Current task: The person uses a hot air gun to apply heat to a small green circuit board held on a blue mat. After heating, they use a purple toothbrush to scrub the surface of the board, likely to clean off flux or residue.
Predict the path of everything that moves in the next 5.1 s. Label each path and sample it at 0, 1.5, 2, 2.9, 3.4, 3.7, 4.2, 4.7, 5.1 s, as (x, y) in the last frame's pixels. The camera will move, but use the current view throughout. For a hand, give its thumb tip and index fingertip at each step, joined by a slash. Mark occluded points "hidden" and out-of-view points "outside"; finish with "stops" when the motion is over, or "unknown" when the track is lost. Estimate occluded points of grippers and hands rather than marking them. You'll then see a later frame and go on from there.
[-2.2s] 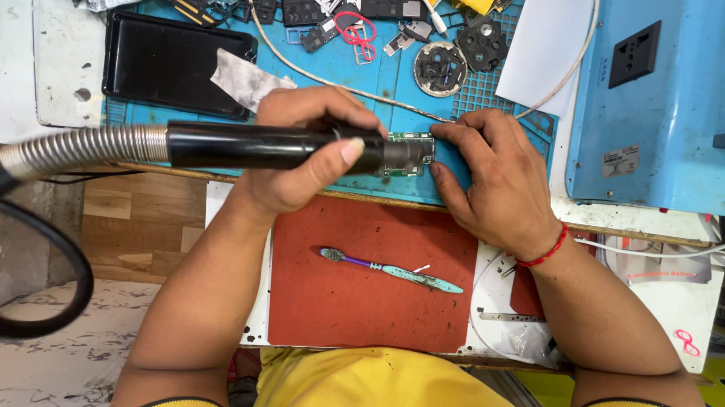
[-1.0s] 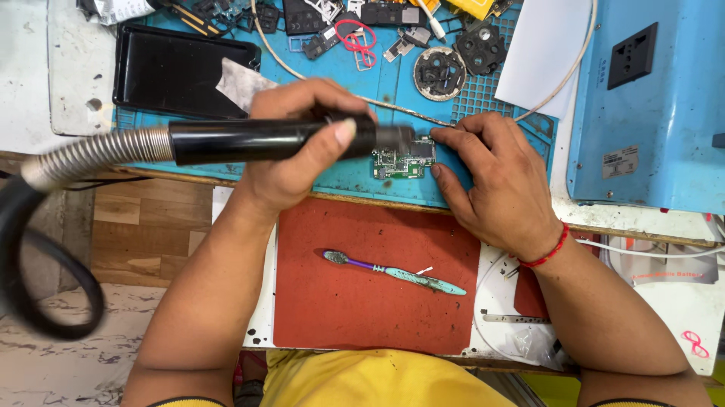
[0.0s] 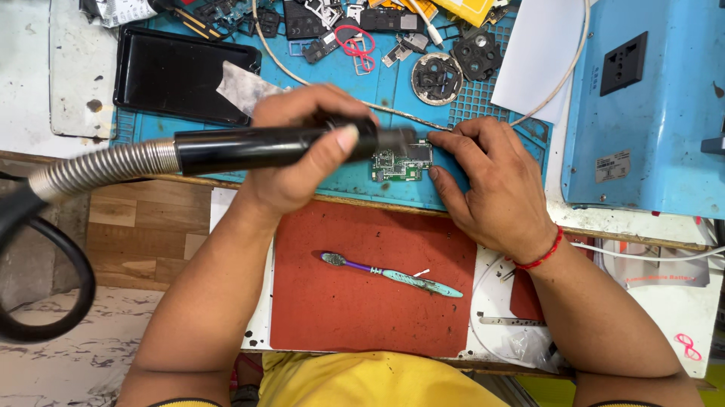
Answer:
black hot air gun with hose: (275, 147) (275, 148) (271, 132) (261, 138) (263, 136) (279, 149) (267, 146) stops
left hand: (349, 145)/(362, 127) (340, 151)/(356, 137) (341, 129)/(360, 117) (340, 134)/(353, 120) (345, 137)/(357, 125) (350, 154)/(360, 136) (341, 142)/(354, 126) stops

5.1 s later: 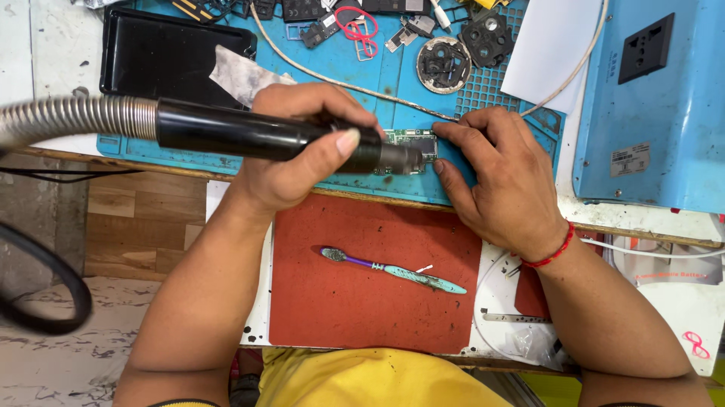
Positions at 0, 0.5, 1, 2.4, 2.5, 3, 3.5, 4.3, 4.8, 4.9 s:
black hot air gun with hose: (267, 137) (261, 134) (264, 135) (269, 138) (271, 143) (279, 146) (267, 136) (264, 133) (264, 138) (270, 143)

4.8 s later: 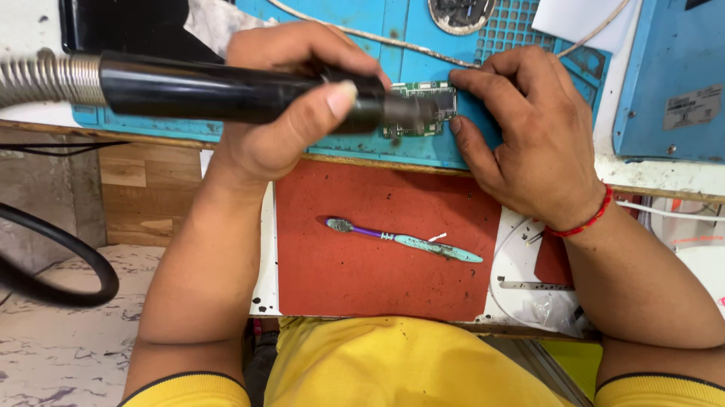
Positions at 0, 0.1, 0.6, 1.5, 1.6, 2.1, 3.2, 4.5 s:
black hot air gun with hose: (244, 95) (251, 101) (252, 103) (244, 93) (248, 100) (264, 107) (246, 92) (240, 87)
left hand: (349, 92)/(363, 65) (353, 96)/(366, 71) (349, 101)/(368, 75) (349, 88)/(365, 60) (351, 93)/(366, 64) (360, 99)/(374, 72) (349, 88)/(362, 62) (335, 82)/(354, 59)

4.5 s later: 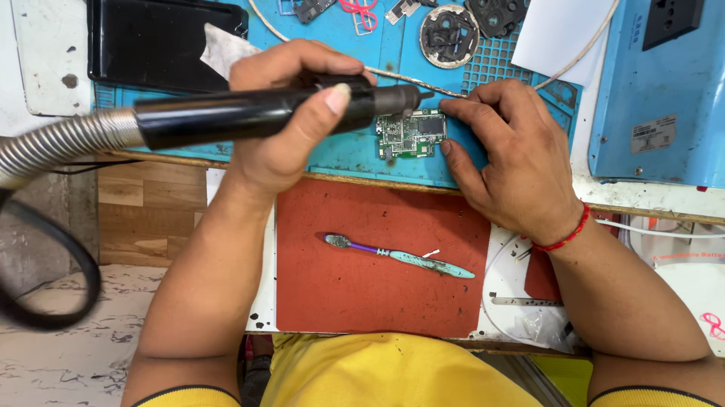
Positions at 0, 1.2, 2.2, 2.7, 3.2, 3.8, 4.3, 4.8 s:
black hot air gun with hose: (255, 114) (276, 131) (263, 118) (263, 125) stops
left hand: (340, 112)/(356, 91) (356, 123)/(366, 102) (344, 110)/(357, 91) (356, 124)/(364, 106) (348, 123)/(361, 100) (352, 118)/(364, 97) (352, 121)/(364, 105) (349, 115)/(362, 93)

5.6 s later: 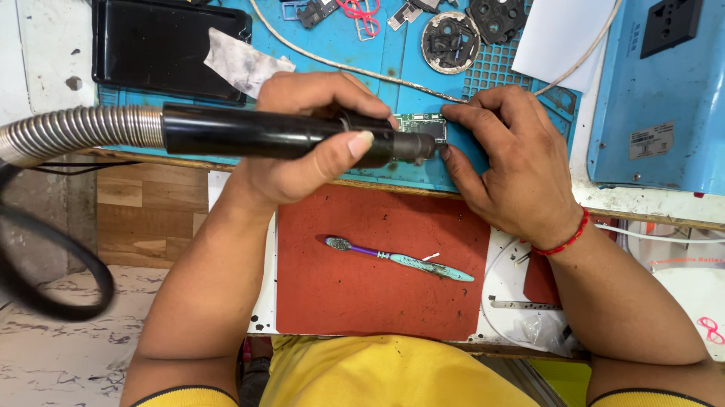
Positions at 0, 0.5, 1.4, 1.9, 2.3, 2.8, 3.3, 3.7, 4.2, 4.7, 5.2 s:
black hot air gun with hose: (278, 135) (277, 137) (267, 134) (268, 132) (262, 131) (265, 133) (263, 126) (236, 123) (342, 226) (360, 200) (140, 86)
left hand: (361, 129)/(369, 109) (356, 132)/(368, 113) (349, 122)/(362, 103) (349, 122)/(361, 101) (347, 123)/(360, 102) (352, 123)/(364, 103) (345, 110)/(354, 83) (320, 116)/(342, 92) (429, 220)/(418, 165) (303, 218)/(324, 167) (98, 165)/(117, 121)
right hand: (448, 151)/(451, 111) (447, 150)/(450, 112) (448, 149)/(448, 111) (449, 148)/(450, 111) (448, 148)/(448, 111) (448, 148)/(449, 111) (448, 151)/(449, 112) (445, 156)/(449, 112) (406, 223)/(433, 159) (429, 177)/(426, 128) (443, 150)/(503, 55)

